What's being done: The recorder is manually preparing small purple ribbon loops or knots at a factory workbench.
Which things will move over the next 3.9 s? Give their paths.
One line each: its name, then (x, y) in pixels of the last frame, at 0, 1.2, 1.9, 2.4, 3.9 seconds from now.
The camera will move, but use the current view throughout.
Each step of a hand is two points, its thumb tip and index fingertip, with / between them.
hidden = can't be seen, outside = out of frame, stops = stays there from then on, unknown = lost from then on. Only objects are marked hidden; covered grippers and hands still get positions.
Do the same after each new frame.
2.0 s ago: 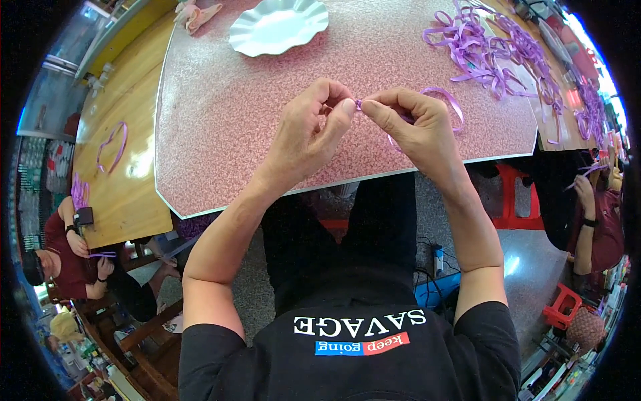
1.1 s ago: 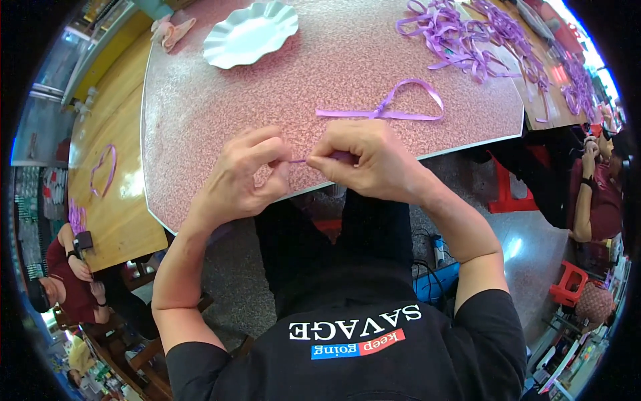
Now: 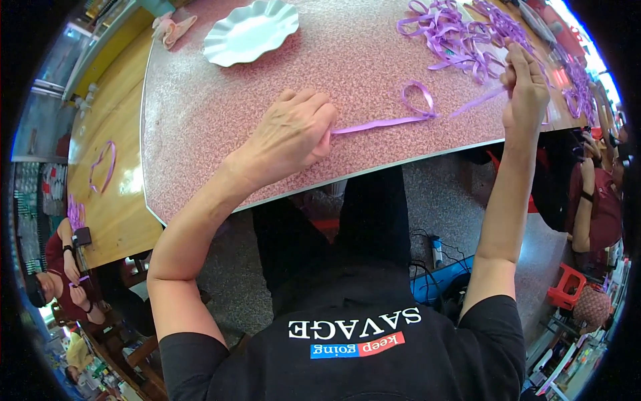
purple ribbon: (421, 116) (392, 82) (329, 111) (320, 105) (421, 118)
left hand: (325, 128)/(325, 121) (315, 101)/(318, 129) (315, 128)/(311, 120) (310, 124)/(303, 116) (312, 112)/(310, 108)
right hand: (513, 51)/(508, 41) (332, 116)/(329, 105) (347, 106)/(335, 98) (328, 109)/(325, 115) (328, 111)/(327, 104)

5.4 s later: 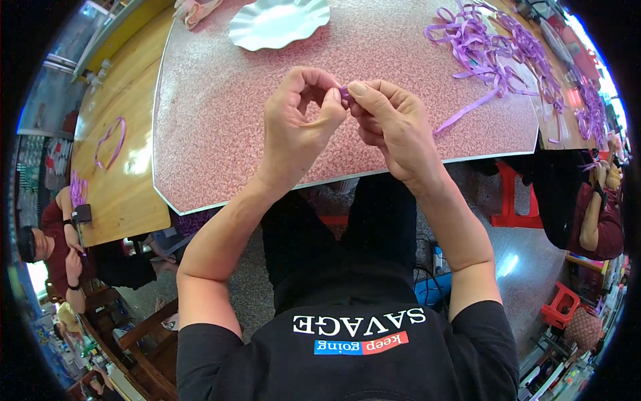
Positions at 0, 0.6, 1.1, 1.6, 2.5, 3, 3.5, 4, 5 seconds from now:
purple ribbon: (447, 123) (448, 124) (451, 122) (453, 121) (455, 117) (431, 137) (428, 138) (423, 140) (355, 109)
left hand: (340, 99)/(334, 85) (339, 100)/(338, 88) (336, 96)/(341, 86) (344, 99)/(340, 92) (343, 111)/(342, 100) (313, 150)/(309, 146) (251, 161)/(255, 178) (305, 154)/(301, 147) (203, 106)/(209, 107)
right hand: (357, 84)/(350, 98) (359, 84)/(354, 101) (357, 90)/(351, 98) (359, 100)/(354, 98) (361, 108)/(357, 106) (333, 147)/(336, 145) (332, 140)/(338, 135) (328, 142)/(332, 138) (426, 127)/(426, 117)

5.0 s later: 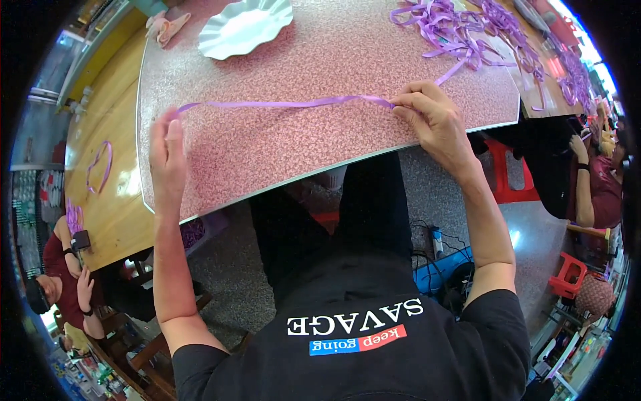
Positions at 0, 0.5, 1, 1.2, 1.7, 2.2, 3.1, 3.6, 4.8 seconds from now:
purple ribbon: (325, 101) (252, 105) (368, 87) (320, 80) (314, 58) (322, 38) (338, 96) (346, 98) (345, 102)
left hand: (180, 119)/(186, 119) (334, 144)/(354, 112) (191, 118)/(193, 114) (150, 127)/(152, 124) (133, 127)/(138, 122) (134, 104)/(139, 96) (353, 110)/(365, 83) (352, 108)/(345, 94) (355, 109)/(355, 94)
right hand: (401, 109)/(399, 100) (357, 136)/(351, 138) (456, 104)/(455, 98) (484, 99)/(484, 94) (505, 77)/(496, 71) (505, 68)/(504, 57) (368, 111)/(369, 44) (366, 108)/(362, 100) (367, 116)/(361, 107)

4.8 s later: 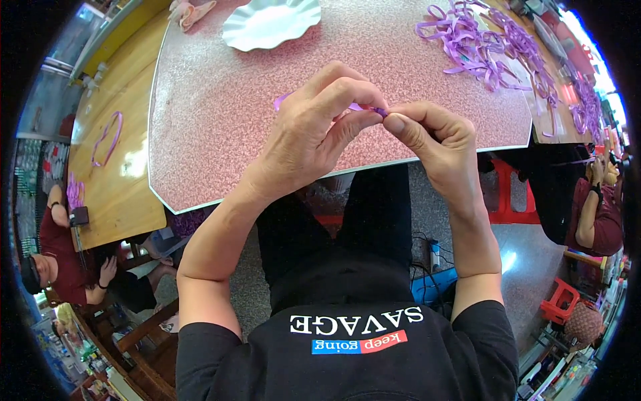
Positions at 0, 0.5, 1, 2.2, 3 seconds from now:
purple ribbon: (369, 109) (390, 122) (385, 123) (385, 132) (387, 134)
left hand: (378, 118)/(380, 104) (370, 114)/(373, 79) (362, 117)/(368, 104) (367, 123)/(370, 113) (370, 120)/(375, 113)
right hand: (388, 126)/(383, 116) (404, 119)/(396, 108) (397, 119)/(394, 98) (389, 126)/(390, 109) (392, 125)/(392, 112)

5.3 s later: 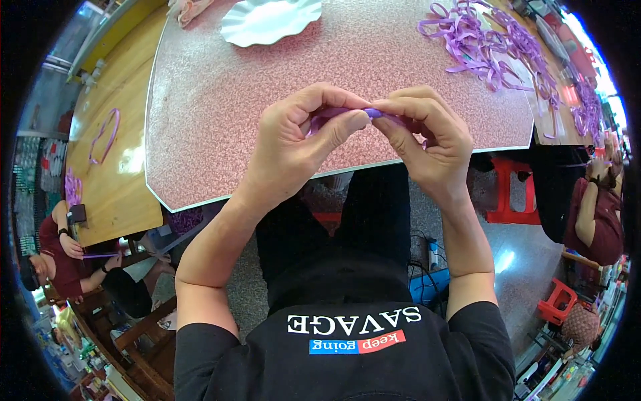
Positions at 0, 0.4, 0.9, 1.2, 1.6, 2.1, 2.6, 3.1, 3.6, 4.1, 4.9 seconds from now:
purple ribbon: (372, 113) (371, 113) (121, 127) (130, 147) (115, 164) stops
purple ribbon: hidden hidden (459, 71) (453, 70) (454, 70) (427, 87) (448, 87) (464, 98) (461, 97) (459, 97) (449, 74)
left hand: (362, 121)/(365, 107) (363, 123)/(367, 112) (92, 106)/(96, 103) (60, 147)/(51, 147) (301, 87)/(324, 94) (359, 124)/(353, 143) (308, 52)/(283, 28) (328, 37)/(320, 66) (357, 86)/(350, 99) (356, 79)/(352, 101) (354, 109)/(349, 102)
right hand: (382, 124)/(381, 106) (381, 123)/(383, 111) (456, 53)/(451, 46) (452, 74)/(454, 63) (390, 87)/(391, 79) (355, 137)/(350, 98) (372, 105)/(375, 102) (378, 96)/(381, 90) (373, 99)/(371, 88) (373, 98)/(371, 90) (376, 88)/(370, 84)

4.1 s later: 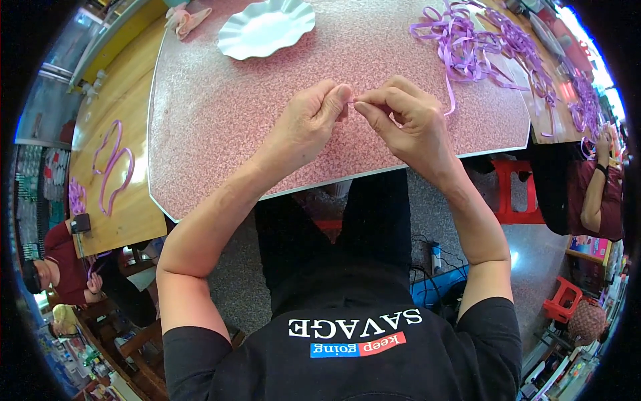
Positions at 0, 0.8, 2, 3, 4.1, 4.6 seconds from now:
purple ribbon: (452, 102) (439, 80) (422, 92) (422, 84) stops
left hand: (349, 90)/(347, 111) (347, 120)/(342, 113) (331, 92)/(343, 96) (348, 111)/(341, 99) (345, 95)/(342, 92) (343, 98)/(342, 90)
right hand: (366, 108)/(365, 99) (369, 97)/(363, 94) (356, 110)/(354, 102) (359, 104)/(360, 107) (364, 90)/(352, 98) (359, 94)/(353, 100)

